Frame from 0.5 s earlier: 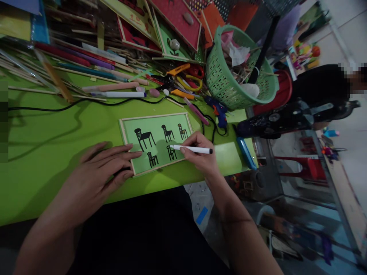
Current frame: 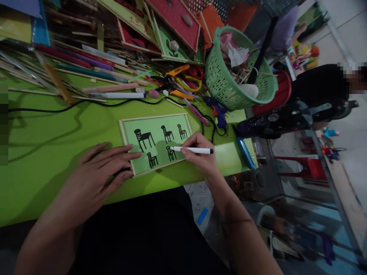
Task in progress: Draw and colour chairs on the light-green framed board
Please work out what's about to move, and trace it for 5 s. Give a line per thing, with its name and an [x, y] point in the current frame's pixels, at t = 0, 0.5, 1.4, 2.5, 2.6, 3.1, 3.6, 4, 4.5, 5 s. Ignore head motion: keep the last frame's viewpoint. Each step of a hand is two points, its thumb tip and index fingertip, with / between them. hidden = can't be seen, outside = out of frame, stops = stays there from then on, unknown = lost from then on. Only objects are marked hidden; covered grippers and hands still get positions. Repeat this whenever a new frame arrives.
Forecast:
white marker with black cap: [193, 150] [201, 143] [203, 148] [205, 157] [202, 156] [119, 110] [121, 115] stops
white marker with purple end: [118, 95] [118, 95] [118, 95] [118, 95] [118, 95] [118, 95] [127, 95] [126, 96] [123, 94] [136, 75]
left hand: [132, 172]/[134, 171] [132, 171]/[133, 170] [149, 142]/[156, 146] [189, 153]/[185, 154] [188, 152]/[185, 153] [103, 109]/[103, 107] [111, 98]/[114, 100] [120, 85]/[110, 89] [106, 96]/[108, 92] [122, 90]/[122, 89]
right hand: [180, 149]/[186, 149] [191, 143]/[192, 138] [208, 146]/[202, 145] [208, 154]/[206, 155] [206, 153]/[203, 155] [212, 132]/[214, 124] [208, 115]/[211, 110] [207, 122]/[209, 115] [204, 125]/[204, 117] [202, 124]/[203, 114]

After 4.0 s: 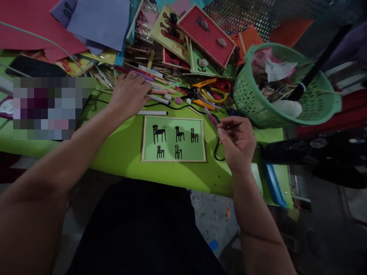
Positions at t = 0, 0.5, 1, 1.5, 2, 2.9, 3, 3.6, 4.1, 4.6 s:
white marker with purple end: [157, 99] [155, 97] [165, 82] [210, 134] [209, 137] [216, 137] [216, 136] [212, 135] [210, 137] [213, 131]
left hand: [153, 90]/[147, 93] [144, 97]/[146, 95] [153, 94]/[154, 93] [187, 137]/[186, 139] [185, 141]/[180, 141] [194, 140]/[184, 142] [195, 140]/[185, 143] [187, 138]/[185, 141] [192, 140]/[181, 144] [189, 138]/[179, 143]
right hand: [219, 129]/[222, 123] [217, 132]/[217, 124] [213, 131]/[216, 122] [212, 131]/[203, 132] [212, 129]/[202, 135] [220, 127]/[213, 136] [220, 128]/[213, 136] [219, 131]/[216, 134] [201, 135]/[195, 137] [206, 130]/[202, 132]

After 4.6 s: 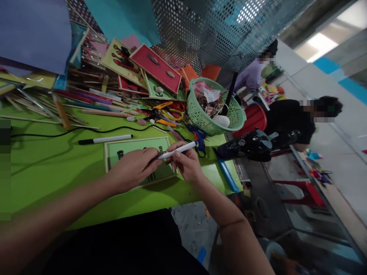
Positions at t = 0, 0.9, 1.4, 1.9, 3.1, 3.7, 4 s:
white marker with purple end: [178, 150] [208, 142] [189, 147] [168, 165] [166, 165] [173, 155] [171, 153]
left hand: [159, 160]/[150, 167] [140, 146]/[132, 154] unknown
right hand: [172, 152]/[170, 152] [205, 132]/[202, 142] [197, 143]/[185, 145] [160, 166]/[164, 164] [158, 166]/[162, 165] [169, 154]/[173, 153] [168, 153]/[172, 152]

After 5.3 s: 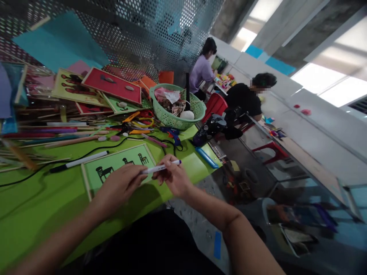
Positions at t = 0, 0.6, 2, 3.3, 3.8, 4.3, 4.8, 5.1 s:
white marker with purple end: [161, 167] [175, 179] hidden hidden hidden hidden hidden hidden
peach-pink pen: hidden hidden [165, 88] [157, 143] [150, 169] stops
left hand: [145, 172]/[147, 174] [150, 185]/[151, 182] [112, 153]/[117, 149] [119, 160]/[119, 166] unknown
right hand: [166, 159]/[163, 166] [177, 171]/[180, 178] [171, 77]/[172, 82] [156, 140]/[156, 141] [140, 173]/[146, 171] stops

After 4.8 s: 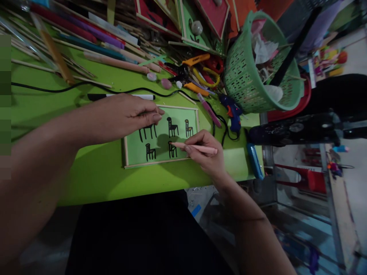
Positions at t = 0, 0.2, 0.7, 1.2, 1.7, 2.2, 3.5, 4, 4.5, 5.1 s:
left hand: [163, 117]/[157, 121] [164, 118]/[158, 120] [163, 117]/[160, 119] [163, 118]/[161, 119] [117, 147]/[131, 139] [116, 173]/[130, 170] [116, 171]/[130, 169] [116, 169]/[130, 168] [113, 172]/[129, 169] [113, 172]/[129, 168]

